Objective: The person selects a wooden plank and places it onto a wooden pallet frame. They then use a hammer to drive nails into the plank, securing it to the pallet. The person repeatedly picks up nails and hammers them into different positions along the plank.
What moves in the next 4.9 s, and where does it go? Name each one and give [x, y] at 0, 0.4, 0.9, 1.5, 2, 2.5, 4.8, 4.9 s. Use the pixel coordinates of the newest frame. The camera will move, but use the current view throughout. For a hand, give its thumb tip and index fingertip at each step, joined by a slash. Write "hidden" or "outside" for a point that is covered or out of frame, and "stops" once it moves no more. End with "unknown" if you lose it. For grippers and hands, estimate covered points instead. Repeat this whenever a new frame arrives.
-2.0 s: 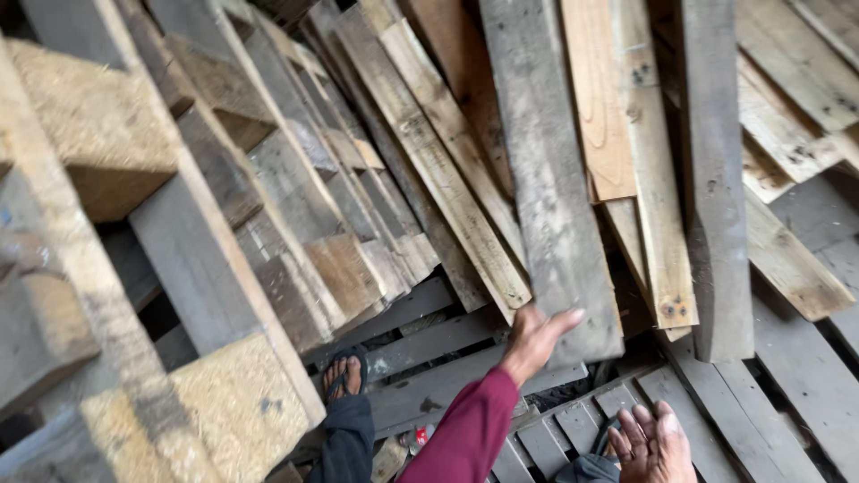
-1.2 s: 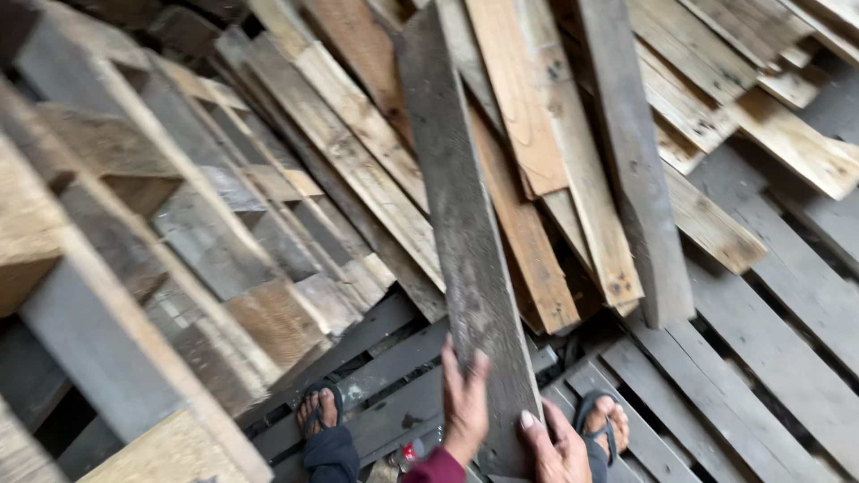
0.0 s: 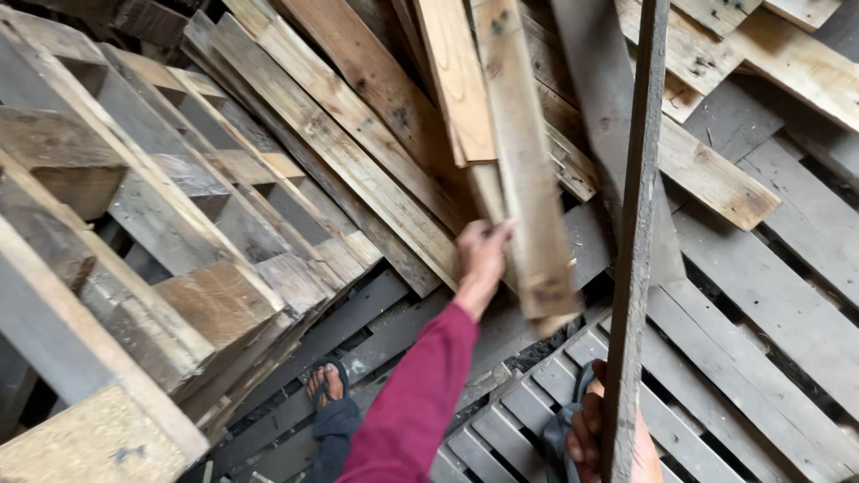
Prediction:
weathered gray plank: [639, 215] [564, 194] [573, 212] [574, 214] [401, 224] hidden hidden hidden
tan plank with a knot hole: [521, 141] [441, 159] [415, 185] [419, 238] [617, 87] hidden outside outside
left hand: [519, 206]/[501, 217] [478, 276]/[453, 271] [407, 273]/[413, 281] [406, 342]/[410, 356] outside unknown
right hand: [627, 370]/[583, 351] [570, 361]/[570, 371] [581, 381]/[576, 364] [551, 367]/[572, 331] [645, 452]/[639, 400] unknown

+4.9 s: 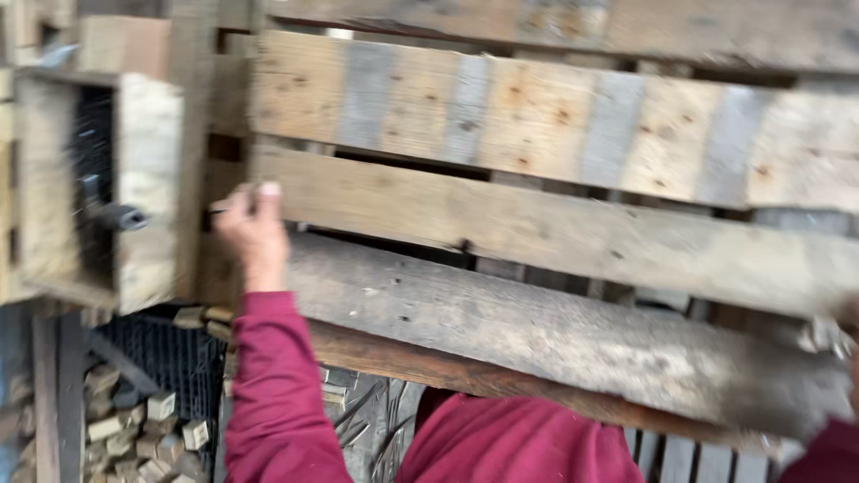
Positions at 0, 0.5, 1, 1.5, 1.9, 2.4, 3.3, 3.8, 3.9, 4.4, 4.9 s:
weathered gray plank: [530, 330] [530, 330] [530, 330] [530, 330] [530, 330] [530, 330] [530, 330] [530, 330] [578, 377] [575, 347] [517, 311]
tan plank with a knot hole: [537, 228] [517, 238] [521, 247] [522, 239] [522, 239] [522, 239] [528, 234] [530, 241] stops
wide pale plank with gray stripes: [544, 121] [544, 121] [544, 121] [534, 137] [523, 125] [517, 130] [506, 117] stops
left hand: [276, 183]/[263, 180] [247, 212]/[245, 205] [248, 219]/[251, 219] [245, 153]/[235, 137] [258, 134]/[241, 122] [250, 148]/[250, 144] [245, 174]/[218, 153] [399, 323]/[391, 277] [456, 366]/[451, 304] [407, 304]/[380, 258] [267, 258]/[241, 253]
right hand: [821, 286]/[820, 291] [833, 298]/[839, 294] [819, 293]/[826, 283] [844, 233]/outside [854, 195]/outside [855, 198]/outside [818, 286]/[815, 288] [828, 374]/[849, 364] [848, 407]/outside [841, 392]/[856, 376] [794, 368]/[802, 356]

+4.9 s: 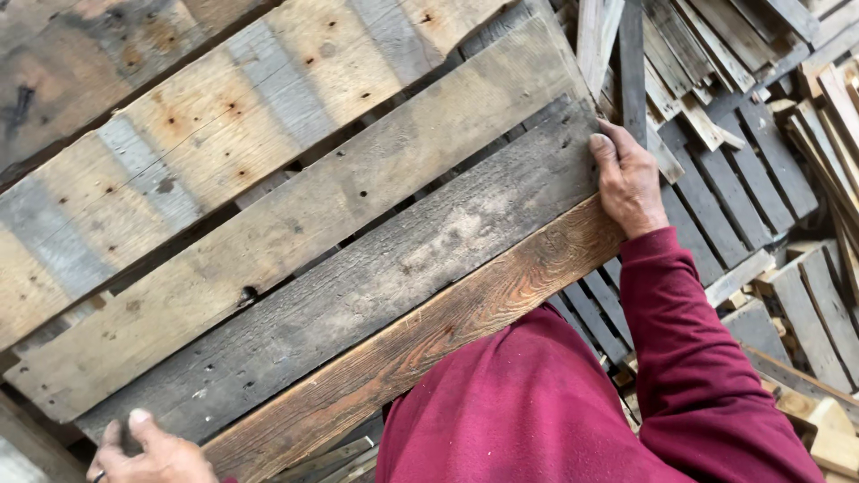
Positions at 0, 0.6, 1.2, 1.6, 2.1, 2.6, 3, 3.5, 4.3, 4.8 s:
weathered gray plank: [369, 275] [360, 264] [349, 277] [349, 270] [363, 279] [381, 261] [373, 266] [373, 266] [371, 267] [352, 267]
tan plank with a knot hole: [303, 221] [303, 221] [303, 221] [303, 221] [303, 221] [328, 199] [334, 190] [324, 199] [294, 206] [294, 206]
left hand: [136, 418]/[110, 435] [121, 415]/[94, 430] [111, 424]/[75, 439] [110, 424]/[68, 441] [488, 242]/[467, 196] [459, 183]/[415, 134] [464, 175]/[413, 126] [460, 170]/[413, 124] [304, 296]/[228, 308] [137, 391]/[88, 443]
right hand: [595, 135]/[599, 120] [583, 116]/[581, 107] [587, 120]/[583, 119] [582, 121]/[580, 107] [583, 139]/[579, 122] [568, 137]/[562, 112] [544, 105]/[540, 84] [554, 95]/[541, 81] [581, 149]/[575, 136] [577, 139]/[576, 121]

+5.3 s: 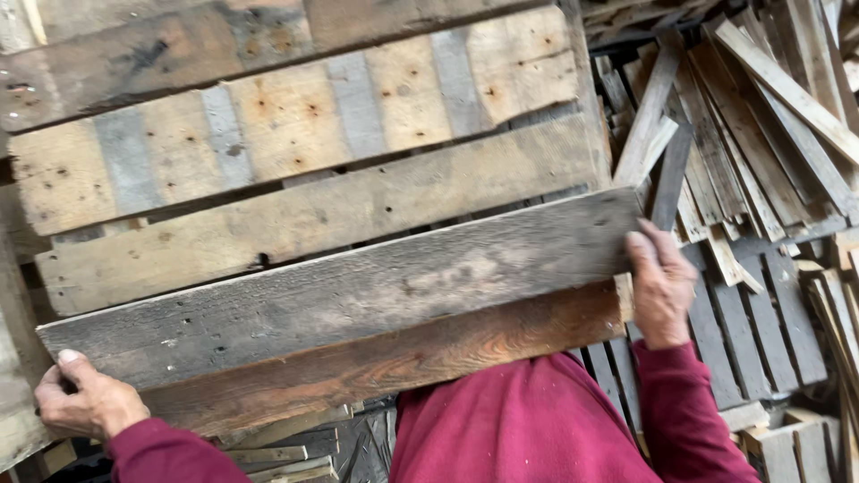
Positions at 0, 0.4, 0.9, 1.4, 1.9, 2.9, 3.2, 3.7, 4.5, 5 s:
weathered gray plank: [349, 293] [326, 126] [326, 126] [326, 126] [326, 126] [326, 126] [367, 99] [379, 197] [357, 210] [363, 219]
tan plank with a knot hole: [329, 215] [329, 215] [335, 218] [357, 289] [367, 298] [359, 302] stops
left hand: [59, 343]/[58, 357] [51, 217]/outside [81, 240]/[83, 250] [402, 261]/[383, 243] [430, 265]/[391, 264] [427, 250]/[392, 211] [385, 170]/[337, 58] [396, 268]/[370, 153] [395, 252]/[354, 198] [405, 251]/[377, 199]
right hand: [630, 225]/[633, 210] [598, 64]/[610, 49] [584, 152]/[589, 148] [617, 235]/[603, 233] [604, 249]/[600, 234] [623, 224]/[632, 196] [604, 57]/[607, 42] [621, 171]/[619, 161] [589, 185]/[591, 176] [586, 176]/[584, 165]

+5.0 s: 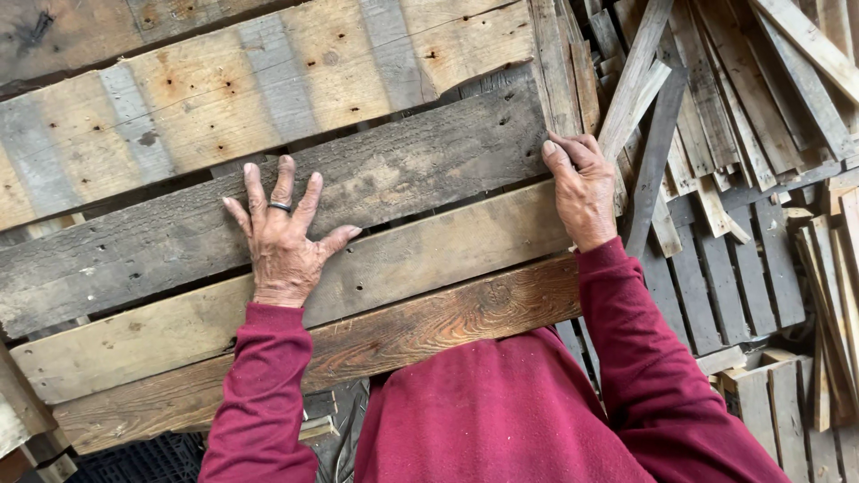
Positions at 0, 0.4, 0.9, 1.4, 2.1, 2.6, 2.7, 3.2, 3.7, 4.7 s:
tan plank with a knot hole: [306, 295] [306, 295] [306, 295] [306, 295] [306, 295] [306, 295] [306, 295] [306, 295] [321, 282] [320, 270]
wide pale plank with gray stripes: [221, 105] [221, 105] [221, 105] [221, 105] [235, 109] [248, 116] [250, 120] [226, 80] stops
left hand: [357, 234]/[321, 179] [360, 235]/[319, 168] [381, 147]/[353, 129] [371, 151]/[347, 144] [437, 57]/[395, 1] [472, 24]/outside [473, 24]/outside [448, 102]/[421, 76] [370, 311]/[351, 252] [351, 291]/[300, 255]
right hand: [545, 143]/[544, 130] [540, 130]/[540, 121] [534, 141]/[534, 125] [527, 169]/[528, 150] [515, 63]/[523, 43] [519, 61]/[524, 45] [520, 62]/[523, 47] [585, 123]/[570, 120] [552, 231]/[554, 213] [563, 212]/[561, 200]

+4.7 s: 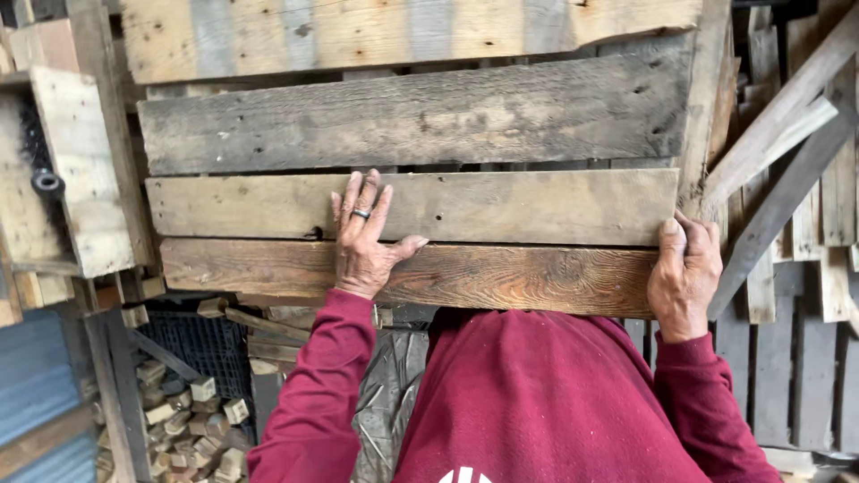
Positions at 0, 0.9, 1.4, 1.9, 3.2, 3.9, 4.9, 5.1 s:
tan plank with a knot hole: [403, 207] [377, 190] [379, 187] [354, 192] [81, 221] stops
hammer with a black grip: [43, 177] [43, 177] [43, 177] [43, 177] [43, 177] [43, 177] [89, 162] [106, 155]
left hand: [423, 238]/[388, 188] [167, 190]/[135, 198] [177, 186]/[183, 189] [172, 192]/[175, 196] outside [27, 255]/[30, 251] outside outside
right hand: [672, 223]/[673, 211] [676, 197]/[680, 194] unknown

